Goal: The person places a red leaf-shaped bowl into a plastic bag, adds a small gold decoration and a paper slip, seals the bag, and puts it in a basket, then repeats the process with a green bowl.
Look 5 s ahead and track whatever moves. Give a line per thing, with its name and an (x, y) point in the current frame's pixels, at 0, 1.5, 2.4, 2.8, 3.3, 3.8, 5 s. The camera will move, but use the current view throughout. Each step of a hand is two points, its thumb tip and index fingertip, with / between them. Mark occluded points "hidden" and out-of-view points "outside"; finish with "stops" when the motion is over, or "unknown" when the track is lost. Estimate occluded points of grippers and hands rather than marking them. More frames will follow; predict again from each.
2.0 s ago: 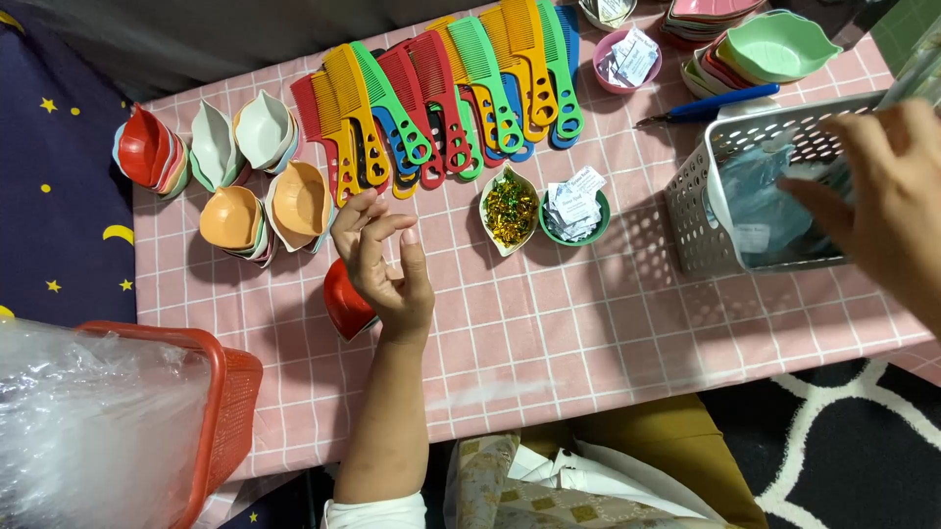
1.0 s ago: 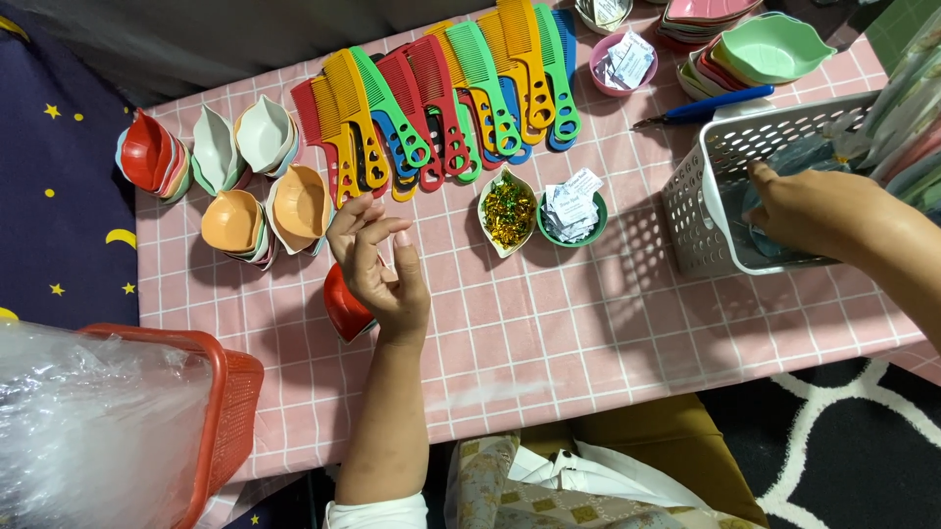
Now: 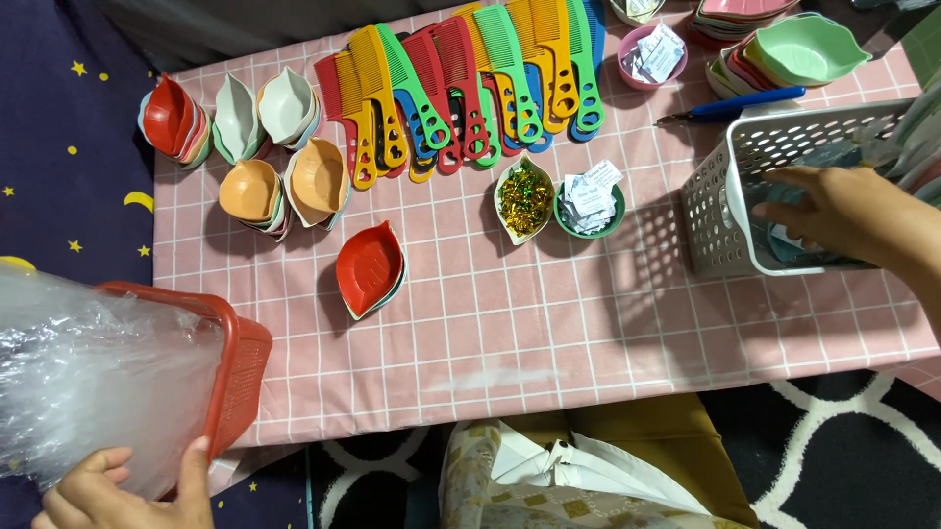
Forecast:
red leaf-shaped bowl: (369, 269) (368, 266) (570, 54) (525, 135) (507, 185) (509, 189) (520, 192)
clear plastic bag: hidden (180, 414) (514, 251) (500, 256) (495, 257) (508, 234) (519, 234)
left hand: (202, 443)/(123, 471) (48, 490)/(56, 467) (474, 208)/(490, 184) (474, 200)/(474, 197) (493, 222)/(493, 183) (487, 219)/(495, 190) (506, 217)/(514, 198)
right hand: (760, 212)/(767, 178) (384, 229)/(387, 225) (600, 33)/(610, 34) (536, 110)/(536, 111) (514, 151)/(516, 148) (529, 151)/(530, 151) (591, 140)/(585, 119)

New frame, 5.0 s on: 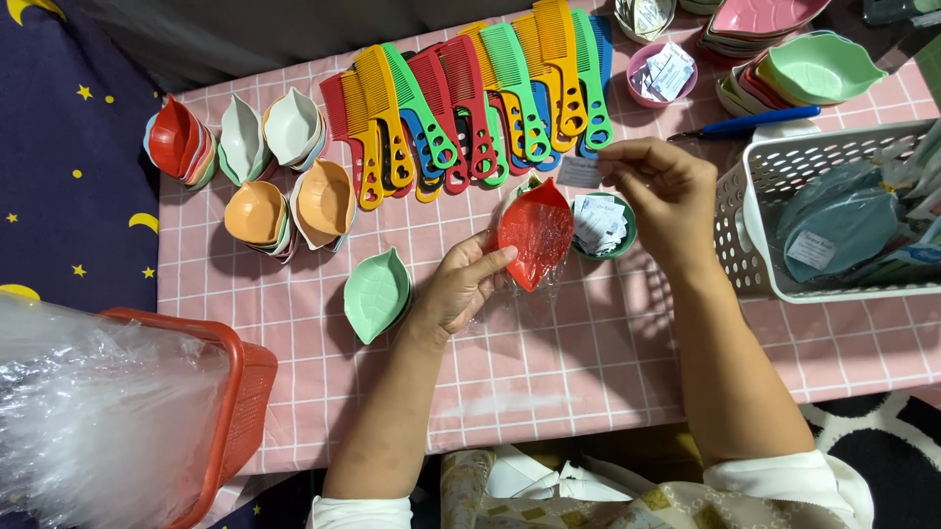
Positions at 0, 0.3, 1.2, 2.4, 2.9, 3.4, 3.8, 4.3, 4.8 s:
red leaf-shaped bowl: (535, 234) (538, 237) (527, 255) (505, 250) (515, 266) (527, 269) (523, 274) (530, 290) (536, 287)
clear plastic bag: (529, 262) (533, 265) (518, 273) (506, 242) (513, 263) (520, 268) (520, 271) (528, 283) (535, 281)
white paper slip: (579, 172) (552, 201) (526, 252) (502, 248) (517, 277) (530, 282) (522, 282) (526, 300) (531, 299)
left hand: (516, 246)/(523, 225) (520, 245)/(525, 225) (512, 243)/(518, 227) (474, 222)/(487, 212) (465, 216)/(466, 221) (483, 224)/(482, 225) (484, 227)/(481, 223) (508, 237)/(505, 228) (512, 250)/(509, 246)
right hand: (602, 168)/(596, 148) (571, 190)/(557, 181) (538, 207)/(529, 204) (532, 200)/(533, 178) (548, 208)/(543, 212) (539, 217)/(534, 215) (531, 232)/(529, 225) (522, 242)/(520, 221) (539, 225)/(524, 219)

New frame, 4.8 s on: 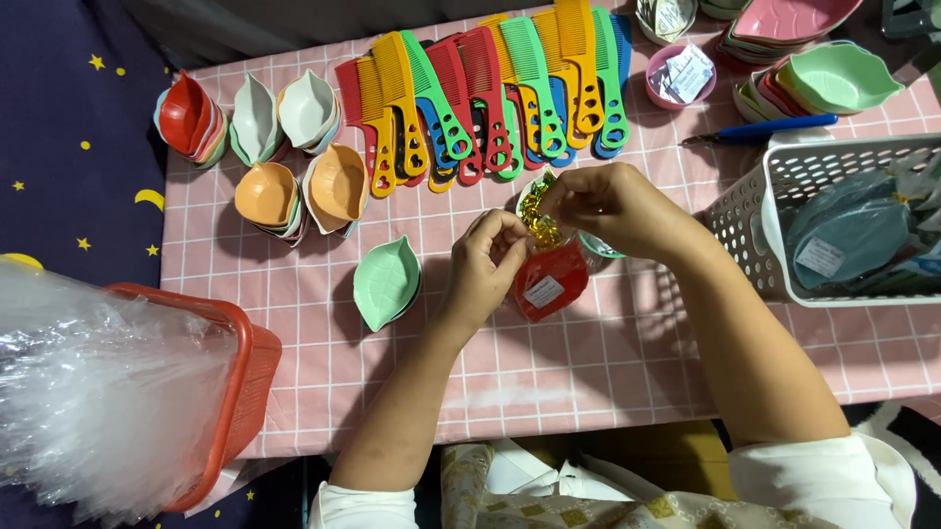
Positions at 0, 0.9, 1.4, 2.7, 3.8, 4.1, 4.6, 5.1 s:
red leaf-shaped bowl: (550, 279) (533, 287) (541, 289) (537, 286) (544, 295) stops
clear plastic bag: (548, 273) (533, 280) (537, 283) stops
right hand: (556, 218)/(542, 210) (545, 236)/(538, 230) (540, 239)/(528, 231) (519, 244)/(514, 224) (531, 234)/(522, 226) (532, 239)/(530, 215) (525, 241)/(517, 243) (525, 241)/(515, 241)

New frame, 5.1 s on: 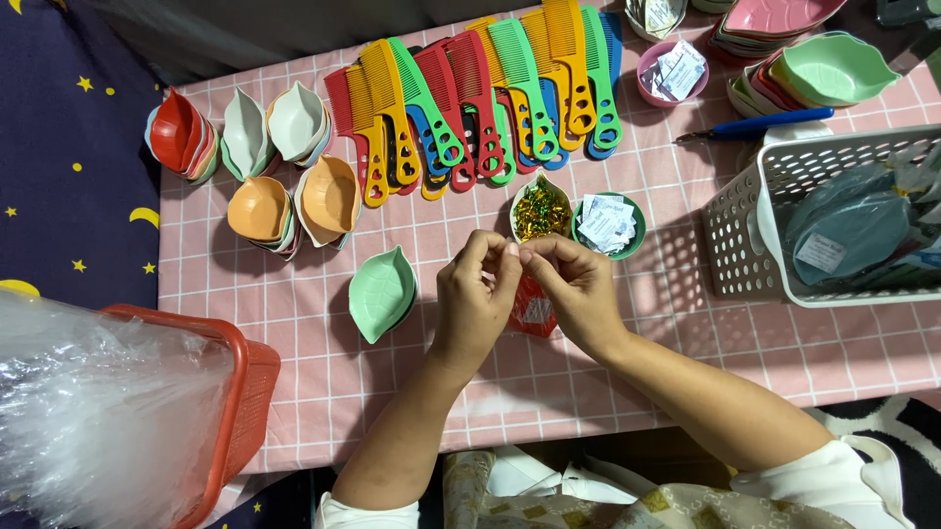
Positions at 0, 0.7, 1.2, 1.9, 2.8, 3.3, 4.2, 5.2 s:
red leaf-shaped bowl: (534, 303) (533, 312) (532, 310) (533, 297) (530, 294) (526, 290) (513, 288) (490, 281)
clear plastic bag: (532, 298) (528, 306) (528, 306) (532, 294) (527, 289) (526, 286) (511, 285) (490, 278)
white paper slip: (535, 310) (537, 321) (536, 319) (533, 305) (534, 303) (531, 305) (526, 309) (499, 305)
left hand: (510, 246)/(510, 260) (502, 246)/(510, 263) (519, 253)/(513, 260) (512, 242)/(516, 253) (506, 243)/(522, 241) (534, 263)/(542, 235) (505, 233)/(526, 244) (479, 220)/(495, 228)
right hand: (517, 251)/(507, 250) (524, 248)/(513, 258) (531, 247)/(515, 259) (521, 252)/(514, 257) (518, 260)/(522, 256) (536, 258)/(535, 252) (571, 199)/(568, 199) (562, 197)/(567, 189)

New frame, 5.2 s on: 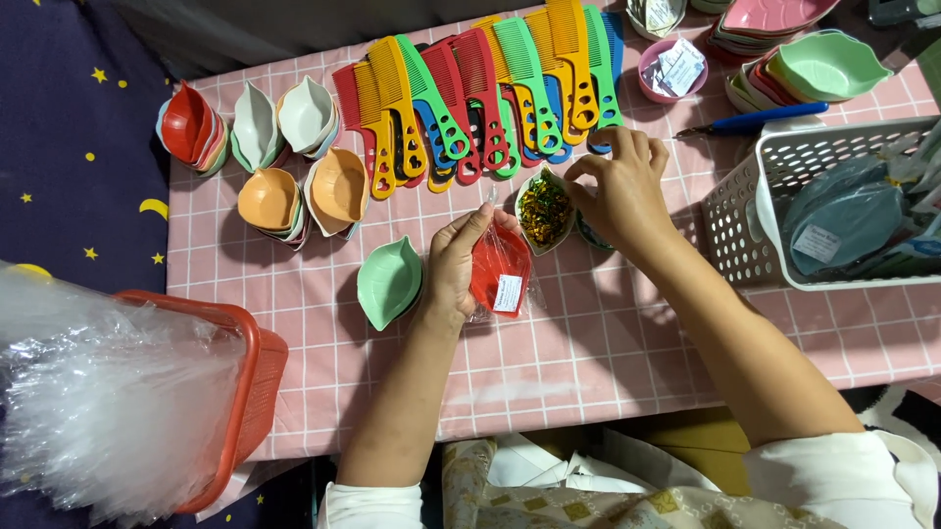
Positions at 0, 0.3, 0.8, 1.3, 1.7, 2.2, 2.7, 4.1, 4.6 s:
red leaf-shaped bowl: (498, 269) (496, 269) (497, 269) (498, 270) (499, 270) (499, 271) (510, 278) (516, 280) (523, 294)
clear plastic bag: (498, 266) (498, 266) (498, 266) (499, 267) (500, 267) (499, 268) (507, 275) (514, 277) (522, 289)
white paper slip: (507, 292) (505, 292) (505, 292) (506, 293) (504, 295) (506, 295) (514, 303) (523, 300) (521, 310)
gold twist tie: hidden hidden hidden hidden (569, 209) (556, 206) (537, 214) (531, 229) (556, 238)
left hand: (488, 208)/(503, 217) (485, 206)/(501, 216) (488, 207)/(503, 217) (490, 209)/(506, 219) (490, 209)/(506, 219) (494, 209)/(510, 220) (511, 218)/(525, 229) (513, 226)/(530, 237) (550, 252)/(553, 268)
right hand: (568, 189)/(573, 181) (553, 230)/(551, 222) (553, 228)/(559, 223) (555, 229)/(557, 216) (555, 221)/(556, 212) (551, 206)/(552, 201) (547, 208)/(541, 209) (528, 225)/(538, 198) (555, 255)/(552, 218)

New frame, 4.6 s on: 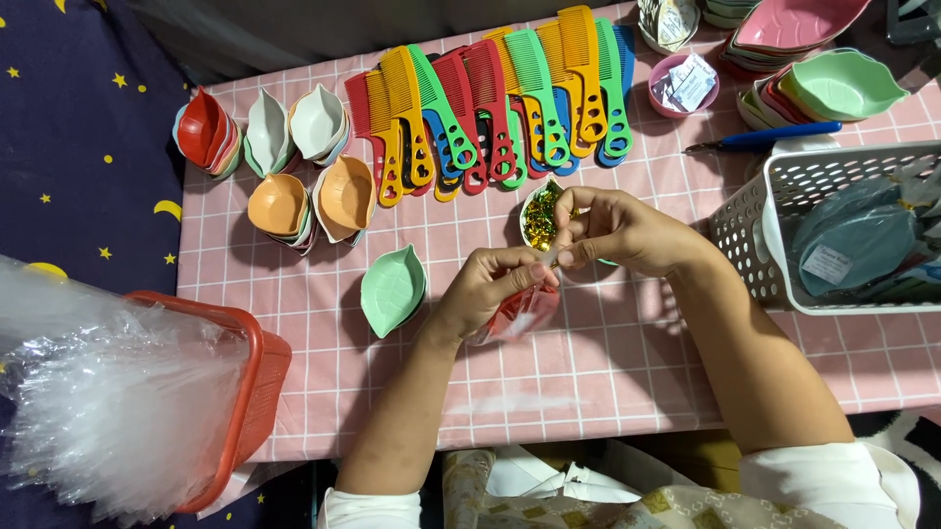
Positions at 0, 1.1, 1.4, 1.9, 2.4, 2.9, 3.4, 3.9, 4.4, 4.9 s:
red leaf-shaped bowl: (522, 307) (498, 263) (497, 269) (538, 284) (540, 281) (531, 286) (520, 264) (532, 265) (544, 275) (543, 292)
clear plastic bag: (520, 303) (501, 259) (497, 266) (538, 285) (539, 281) (529, 286) (515, 261) (527, 260) (540, 274) (541, 287)
white paper slip: (519, 323) hidden hidden hidden (555, 289) (541, 300) (539, 296) (537, 293) (535, 290) (544, 311)
gold twist tie: (556, 253) hidden hidden (523, 245) (525, 245) (528, 247) (524, 237) (528, 235) (536, 242) (536, 238)
left hand: (550, 267)/(553, 283) (519, 236)/(522, 245) (506, 228)/(520, 231) (517, 235)/(526, 247) (525, 249)/(525, 238) (511, 252)/(523, 245) (511, 249)/(521, 238) (518, 242)/(526, 238) (518, 253)/(540, 251) (528, 246)/(529, 236)
right hand: (555, 270)/(552, 232) (540, 230)/(546, 238) (559, 213)/(561, 211) (522, 245)/(528, 241) (533, 241)/(527, 239) (532, 241)/(530, 242) (527, 243)/(529, 239) (535, 235)/(529, 232) (540, 243)/(538, 249) (540, 242)/(534, 242)

